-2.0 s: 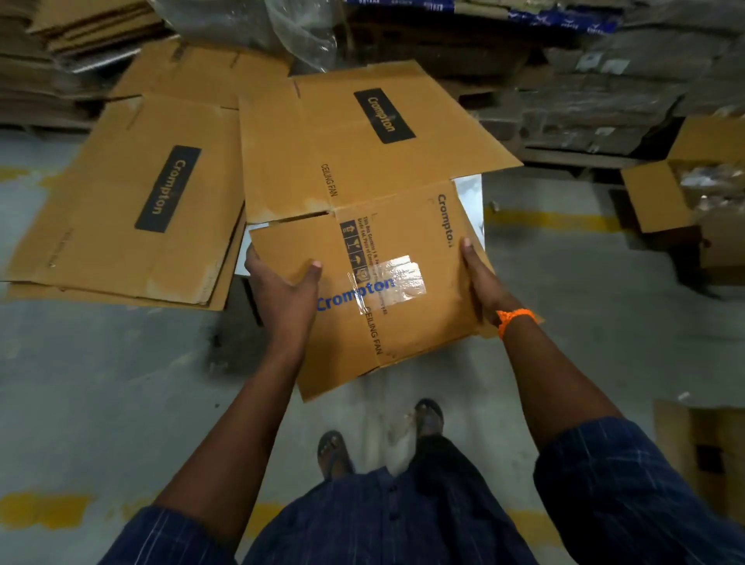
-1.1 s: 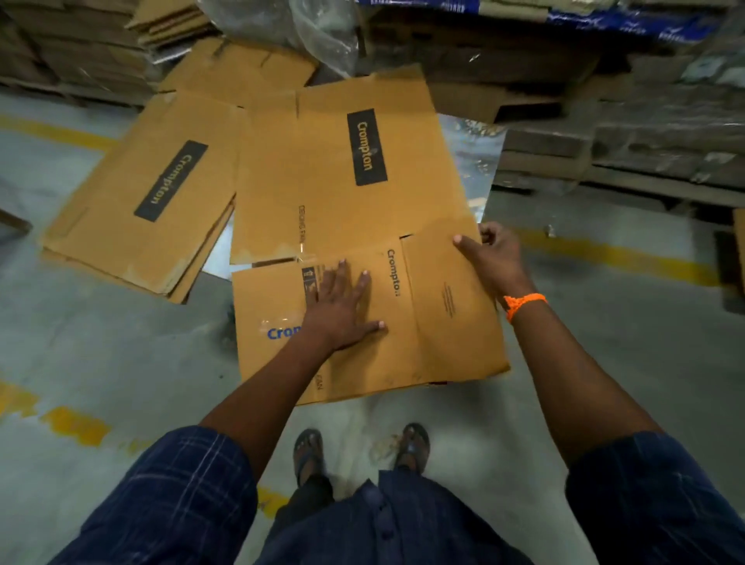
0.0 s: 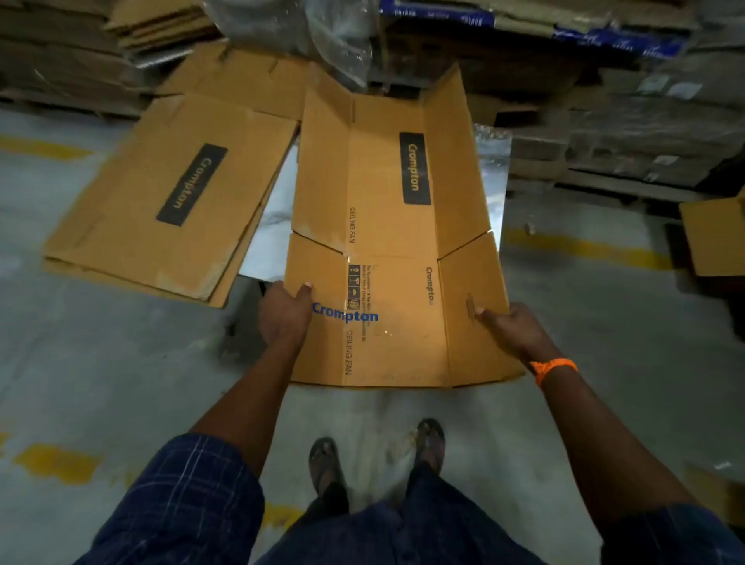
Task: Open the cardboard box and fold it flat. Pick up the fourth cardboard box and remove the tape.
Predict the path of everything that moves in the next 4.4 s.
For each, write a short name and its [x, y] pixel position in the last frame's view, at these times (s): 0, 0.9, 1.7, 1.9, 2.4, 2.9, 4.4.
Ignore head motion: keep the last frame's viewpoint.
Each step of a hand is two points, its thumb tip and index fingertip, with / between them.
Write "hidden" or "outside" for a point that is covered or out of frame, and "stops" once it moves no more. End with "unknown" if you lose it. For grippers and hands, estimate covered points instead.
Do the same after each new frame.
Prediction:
flattened Crompton cardboard box: [390, 233] [207, 183] [217, 176] [219, 179] [202, 168] [178, 179] [178, 179]
left hand: [308, 283]/[295, 293] [58, 183]/[39, 194] [80, 192]/[72, 207] [79, 196]/[76, 212] [128, 239]/[129, 214] [249, 263]/[264, 246] outside
right hand: [477, 310]/[480, 317] [240, 239]/[244, 236] [193, 228]/[227, 220] [204, 243]/[239, 236] [226, 306]/[260, 297] [300, 283]/[315, 282] outside

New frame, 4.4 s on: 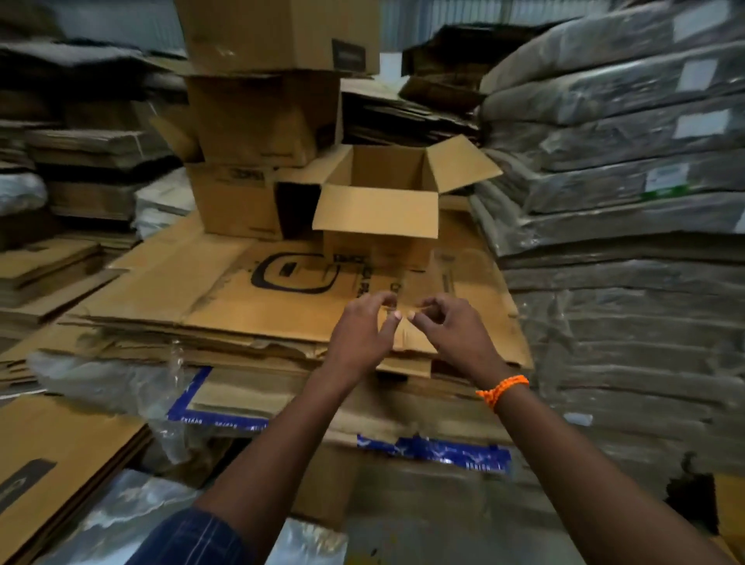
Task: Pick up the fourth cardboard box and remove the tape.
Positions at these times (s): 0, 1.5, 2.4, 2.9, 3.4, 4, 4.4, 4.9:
open-flapped Crompton cardboard box: [384, 204] [280, 378] hidden hidden outside outside outside outside
left hand: [398, 312]/[395, 297] [31, 367]/[129, 336] unknown
right hand: [410, 312]/[414, 308] [331, 381]/[337, 374] unknown

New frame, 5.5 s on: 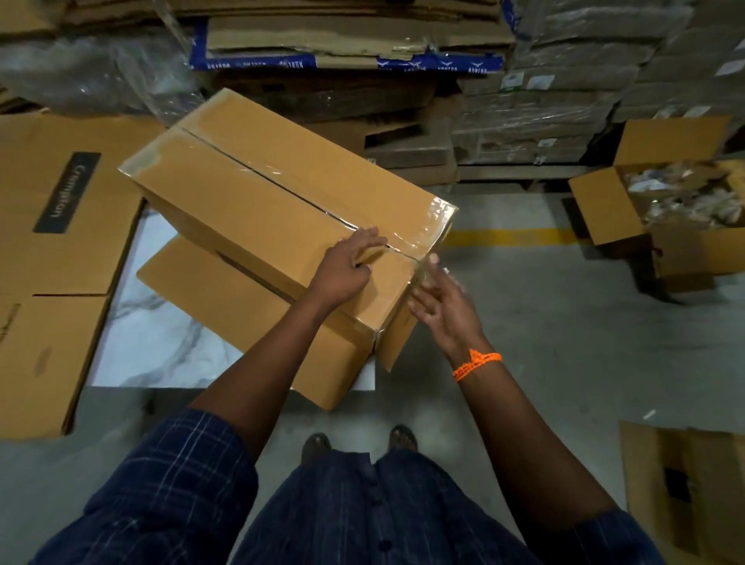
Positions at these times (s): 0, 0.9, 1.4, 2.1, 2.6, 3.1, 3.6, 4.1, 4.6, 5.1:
open-flapped Crompton cardboard box: [291, 227] [277, 226] [276, 227] [266, 231] [285, 227] [311, 225] [317, 221] [331, 216] [328, 216] [328, 209]
clear packing tape: [419, 259] [403, 280] [398, 279] [399, 273] [410, 250] [426, 227] [459, 197] [435, 177] [426, 174] [418, 172]
left hand: [366, 270]/[386, 240] [375, 278]/[388, 256] [377, 278]/[391, 257] [375, 279]/[391, 261] [383, 279]/[383, 241] [397, 261]/[390, 229] [395, 242]/[382, 231] [425, 198]/[418, 204] [420, 202]/[413, 206] [419, 223]/[403, 199]
right hand: [425, 263]/[422, 270] [383, 314]/[384, 315] [371, 353]/[382, 340] [392, 307]/[394, 312] [410, 263]/[434, 212] [431, 230]/[424, 233] [445, 182]/[436, 198] [466, 245]/[444, 196] [444, 229]/[445, 209] [451, 169]/[447, 173]

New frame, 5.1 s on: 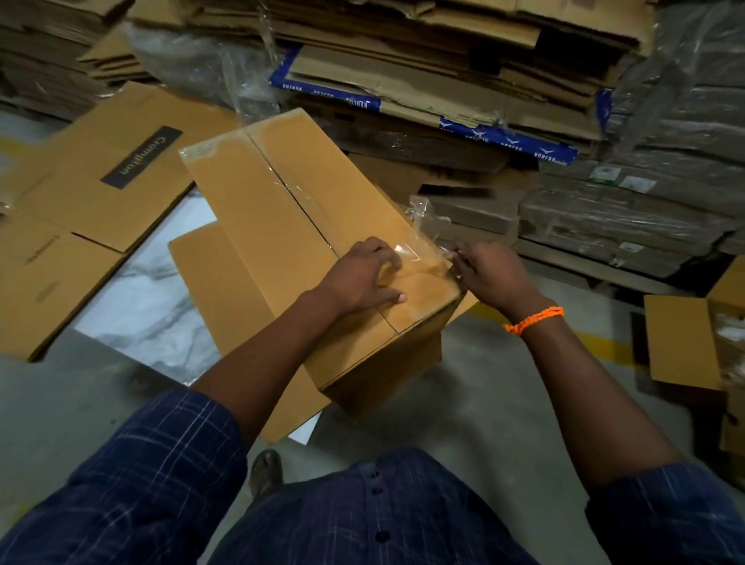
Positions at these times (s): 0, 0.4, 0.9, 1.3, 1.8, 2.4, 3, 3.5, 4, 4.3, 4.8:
open-flapped Crompton cardboard box: [314, 250] [315, 244] [326, 251] [327, 256] [325, 269] [297, 245] [280, 240] [260, 220] [265, 219] [264, 225] [273, 238]
clear packing tape: [421, 245] [439, 268] [441, 264] [439, 244] [348, 204] [147, 54] [135, 35] [204, 114] [199, 117] [206, 131] [193, 146]
left hand: [402, 297]/[398, 266] [441, 289]/[410, 266] [430, 269]/[405, 258] [423, 299]/[418, 252] [352, 218]/[340, 215] [115, 27]/[130, 36] [157, 61]/[165, 66] [195, 132]/[216, 146] [202, 146]/[209, 163] [201, 149]/[198, 171] [172, 189]/[172, 177]
right hand: [454, 254]/[451, 255] [464, 319]/[454, 298] [464, 267]/[460, 279] [485, 210]/[479, 218] [422, 225]/[408, 218] [265, 217]/[289, 182] [237, 146]/[244, 140] [228, 102]/[234, 109] [203, 77]/[212, 101] [204, 160]/[245, 124] [211, 154]/[259, 141]

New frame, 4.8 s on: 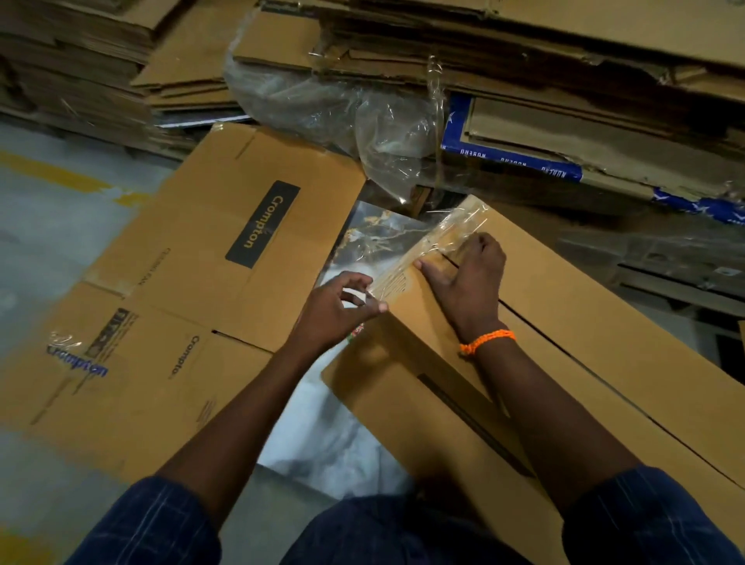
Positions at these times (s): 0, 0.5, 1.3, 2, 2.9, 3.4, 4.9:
open-flapped Crompton cardboard box: [524, 373] [526, 380] [533, 384] [544, 377] [537, 382] [529, 372] [557, 395]
clear packing tape: [402, 250] [391, 253] [416, 254] [411, 264] [411, 267] [408, 265] [400, 297]
left hand: [383, 307]/[370, 286] [376, 308]/[368, 294] [387, 319]/[383, 312] [396, 305]/[383, 295] [381, 313]/[388, 309] [387, 307]/[398, 299] [382, 322]/[379, 324]
right hand: [421, 258]/[470, 236] [391, 292]/[378, 277] [369, 288]/[370, 283] [446, 291]/[430, 270] [419, 279]/[421, 273] [431, 294]/[433, 271] [394, 359]/[398, 321]

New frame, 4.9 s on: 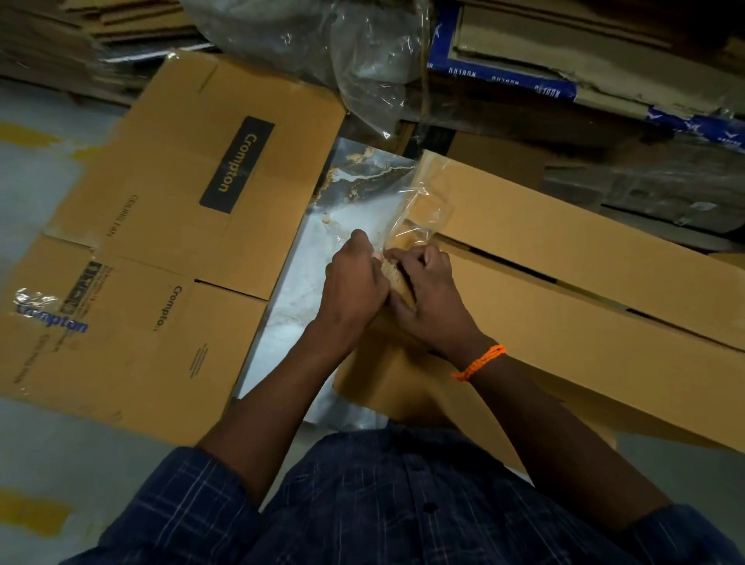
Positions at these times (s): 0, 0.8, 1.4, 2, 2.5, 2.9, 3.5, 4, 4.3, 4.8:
open-flapped Crompton cardboard box: [547, 315] [530, 292] [531, 291] [539, 285] [531, 280] [525, 282] [536, 292] stops
clear packing tape: [390, 227] [371, 242] [352, 229] [362, 164] [340, 80] [284, 112] [416, 127] [459, 187] [613, 234] [714, 318]
left hand: [373, 255]/[369, 256] [359, 314]/[360, 302] [361, 283]/[343, 277] [330, 132]/[339, 147] [320, 39]/[329, 55] [318, 96]/[311, 77] [398, 107]/[394, 113] [435, 191]/[453, 182] [624, 243]/[625, 245] [722, 313]/[715, 315]
right hand: [387, 291]/[388, 253] [378, 282]/[381, 260] [377, 283]/[379, 260] [393, 237]/[408, 211] [389, 244]/[397, 222] [385, 241]/[394, 217] [433, 134]/[429, 100] [446, 242]/[496, 157] [643, 223]/[622, 226] outside/[732, 263]

